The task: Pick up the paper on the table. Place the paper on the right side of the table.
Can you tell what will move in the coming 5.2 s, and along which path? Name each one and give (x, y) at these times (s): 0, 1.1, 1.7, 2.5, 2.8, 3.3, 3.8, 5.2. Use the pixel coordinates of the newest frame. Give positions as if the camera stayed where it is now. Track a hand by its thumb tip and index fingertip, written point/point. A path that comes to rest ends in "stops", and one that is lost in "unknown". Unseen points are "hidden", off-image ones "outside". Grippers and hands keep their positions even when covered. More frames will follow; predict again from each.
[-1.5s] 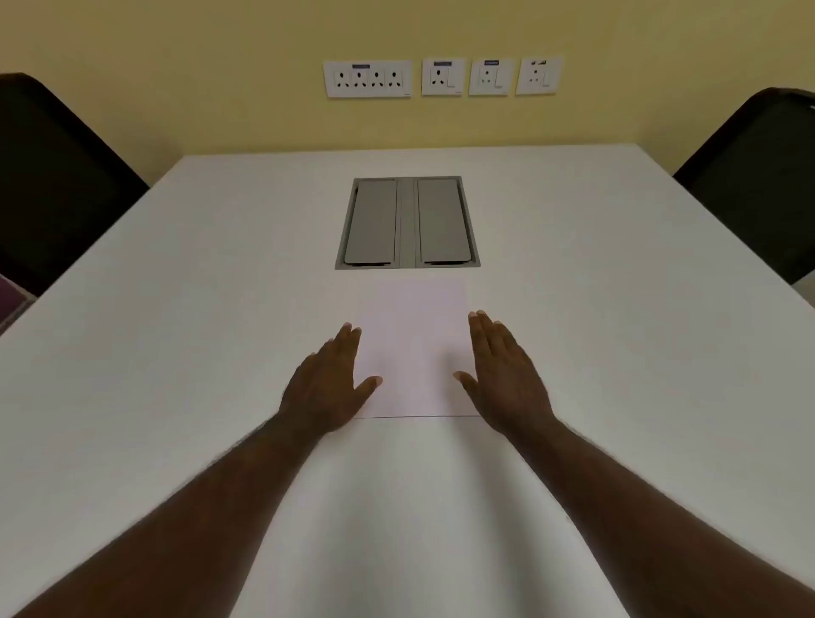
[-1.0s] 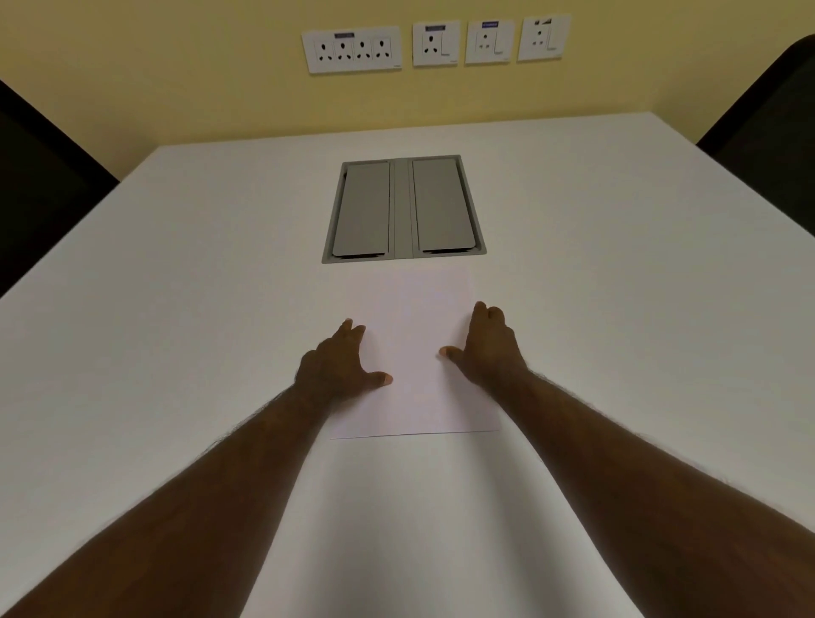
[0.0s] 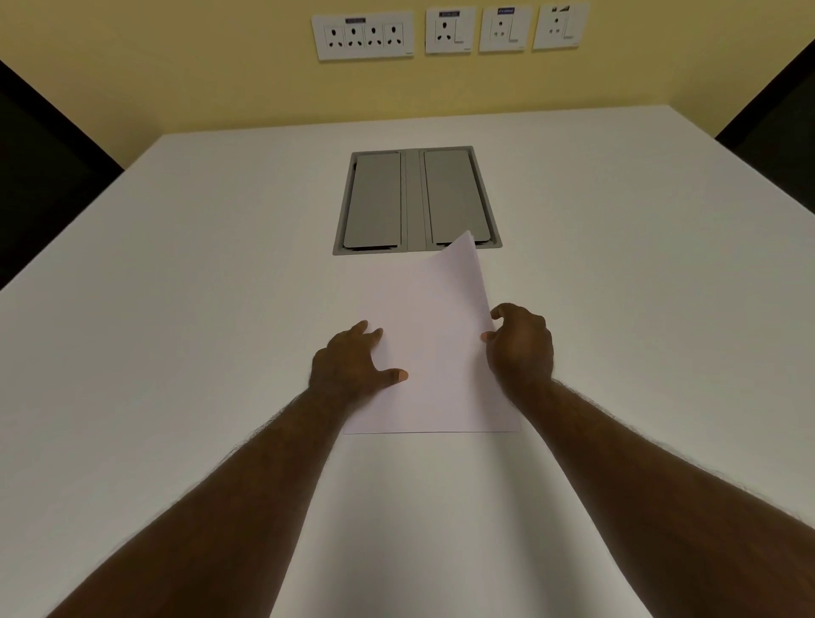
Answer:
white paper sheet: (425, 338) (430, 335) (427, 338) (431, 323) (445, 406) hidden hidden outside
left hand: (403, 370)/(374, 322) (402, 367)/(365, 320) (403, 367)/(365, 321) (321, 307)/(307, 354) (203, 425)/(208, 491) unknown
right hand: (501, 334)/(496, 309) (493, 324)/(490, 312) (486, 316)/(489, 318) (554, 327)/(547, 320) (712, 418)/(702, 413) unknown

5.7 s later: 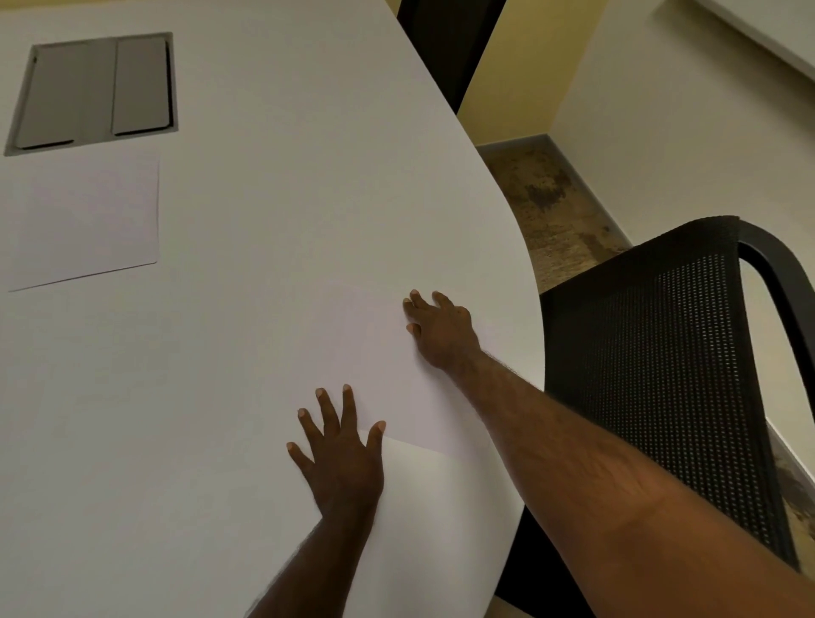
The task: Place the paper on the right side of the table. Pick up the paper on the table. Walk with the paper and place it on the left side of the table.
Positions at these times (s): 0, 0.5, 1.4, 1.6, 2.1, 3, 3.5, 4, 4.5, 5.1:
white paper sheet: (388, 370) (444, 329) stops
white paper sheet: (89, 217) (89, 217) (89, 217) (89, 217) (89, 217) (89, 217) (92, 214) (92, 213) (90, 211) outside
left hand: (376, 419)/(339, 385) (348, 401)/(307, 362) outside outside outside (61, 254)/(40, 228) (59, 255)/(40, 229) (59, 255)/(40, 229) (49, 247)/(8, 216) outside
right hand: (416, 324)/(409, 301) (411, 304)/(411, 266) outside outside (11, 239)/(22, 187) (107, 227)/(152, 189) (122, 210)/(144, 197) (143, 206)/(144, 194) (131, 204)/(135, 208) outside

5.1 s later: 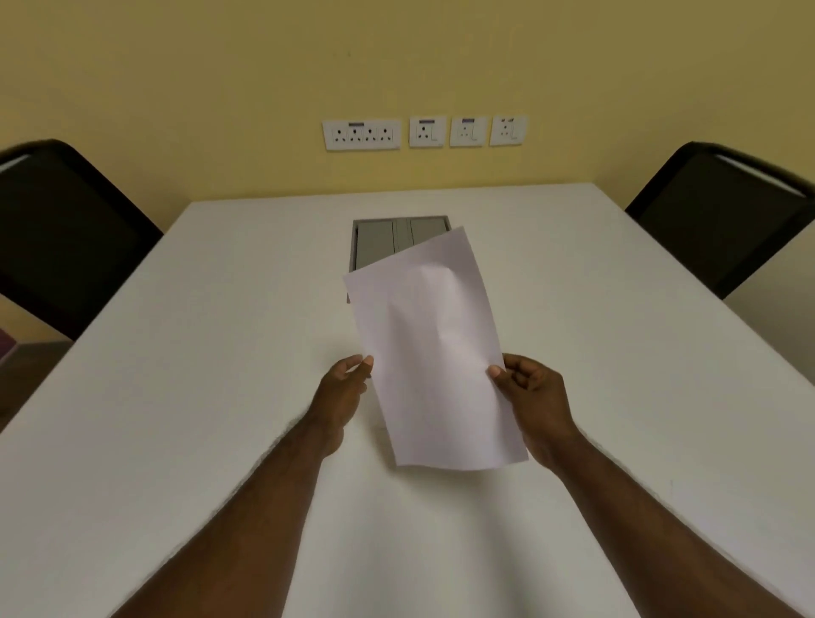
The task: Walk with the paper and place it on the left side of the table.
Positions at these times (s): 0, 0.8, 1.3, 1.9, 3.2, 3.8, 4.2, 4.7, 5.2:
white paper sheet: (433, 354) outside hidden hidden outside outside outside (723, 139) (629, 179)
left hand: (369, 360)/(364, 358) outside unknown
right hand: (493, 370)/(490, 360) outside unknown

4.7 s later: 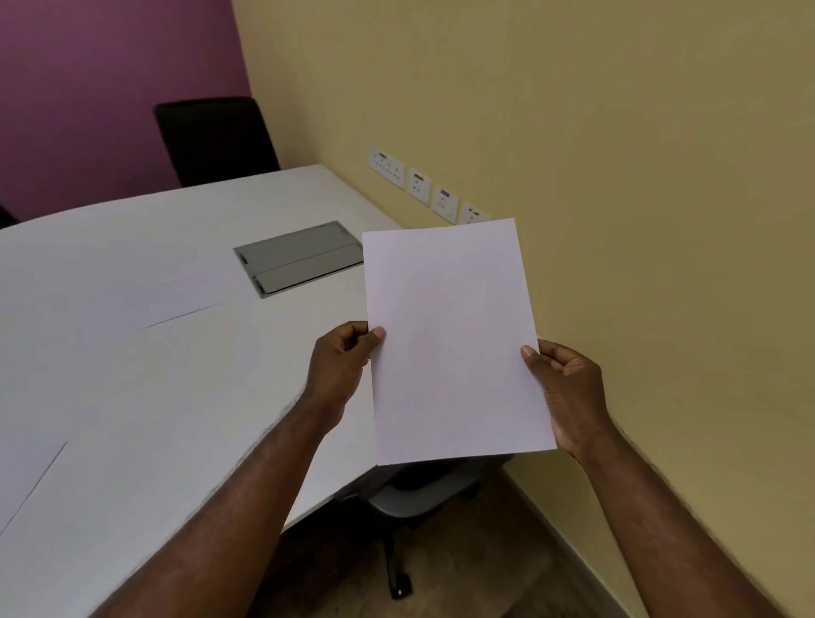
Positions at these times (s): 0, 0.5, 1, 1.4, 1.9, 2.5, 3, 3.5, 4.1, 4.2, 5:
white paper sheet: (452, 340) (402, 305) (377, 333) (374, 356) (375, 361) (383, 366) stops
left hand: (378, 331)/(385, 333) (352, 305)/(353, 310) (338, 330)/(329, 329) (339, 357)/(328, 345) (342, 371)/(333, 361) (341, 361)/(323, 352) (276, 332)/(252, 317) (41, 512)/outside unknown
right hand: (521, 352)/(522, 345) (446, 303)/(446, 300) (411, 326)/(416, 316) (405, 346)/(404, 324) (406, 346)/(402, 335) (402, 340)/(403, 325) (339, 304)/(334, 283) (151, 395)/(107, 352) unknown

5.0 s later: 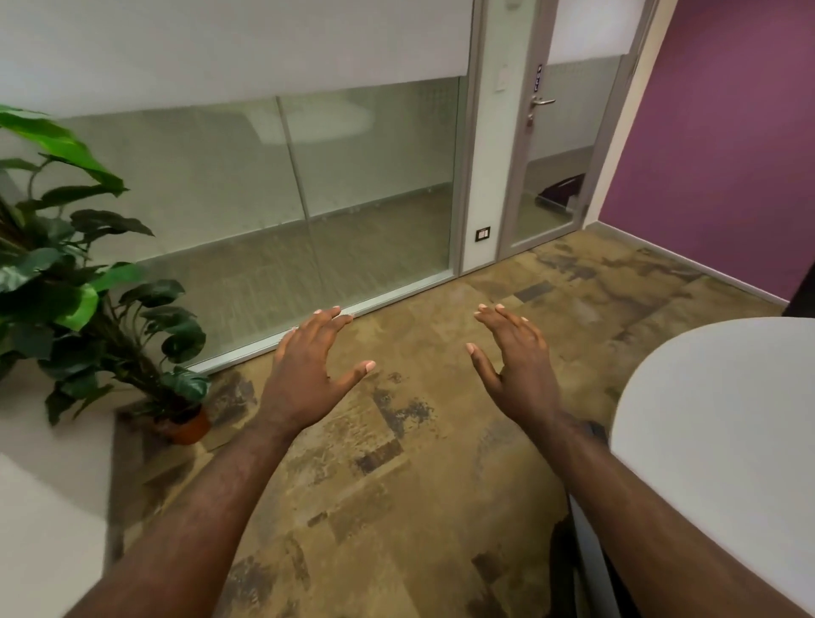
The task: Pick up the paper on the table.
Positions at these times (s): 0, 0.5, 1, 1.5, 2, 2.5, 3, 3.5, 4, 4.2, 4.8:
left hand: (373, 363)/(351, 317) (443, 251)/(441, 227) (578, 217)/(586, 196) (713, 221)/(733, 211) outside outside outside outside outside stops
right hand: (473, 346)/(477, 316) (507, 261)/(518, 241) (628, 228)/(646, 217) (754, 252)/(779, 247) outside outside outside outside outside outside outside

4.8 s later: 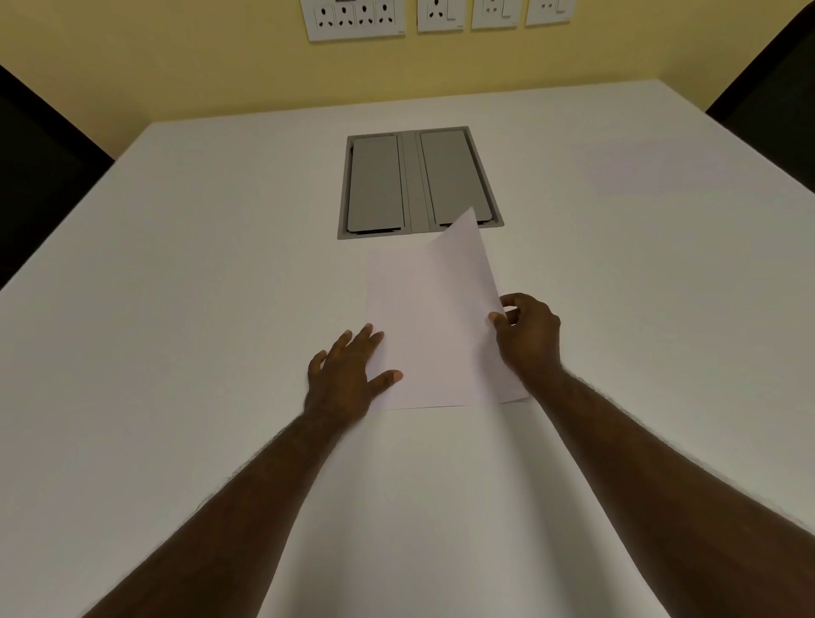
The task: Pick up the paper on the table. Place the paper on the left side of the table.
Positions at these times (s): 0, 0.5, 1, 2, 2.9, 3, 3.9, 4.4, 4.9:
white paper sheet: (437, 316) (441, 292) (427, 489) hidden outside outside outside outside outside
left hand: (396, 369)/(376, 327) (338, 305)/(343, 304) (225, 519)/(241, 528) unknown
right hand: (496, 314)/(498, 305) (524, 324)/(531, 310) (598, 550)/(597, 516) unknown

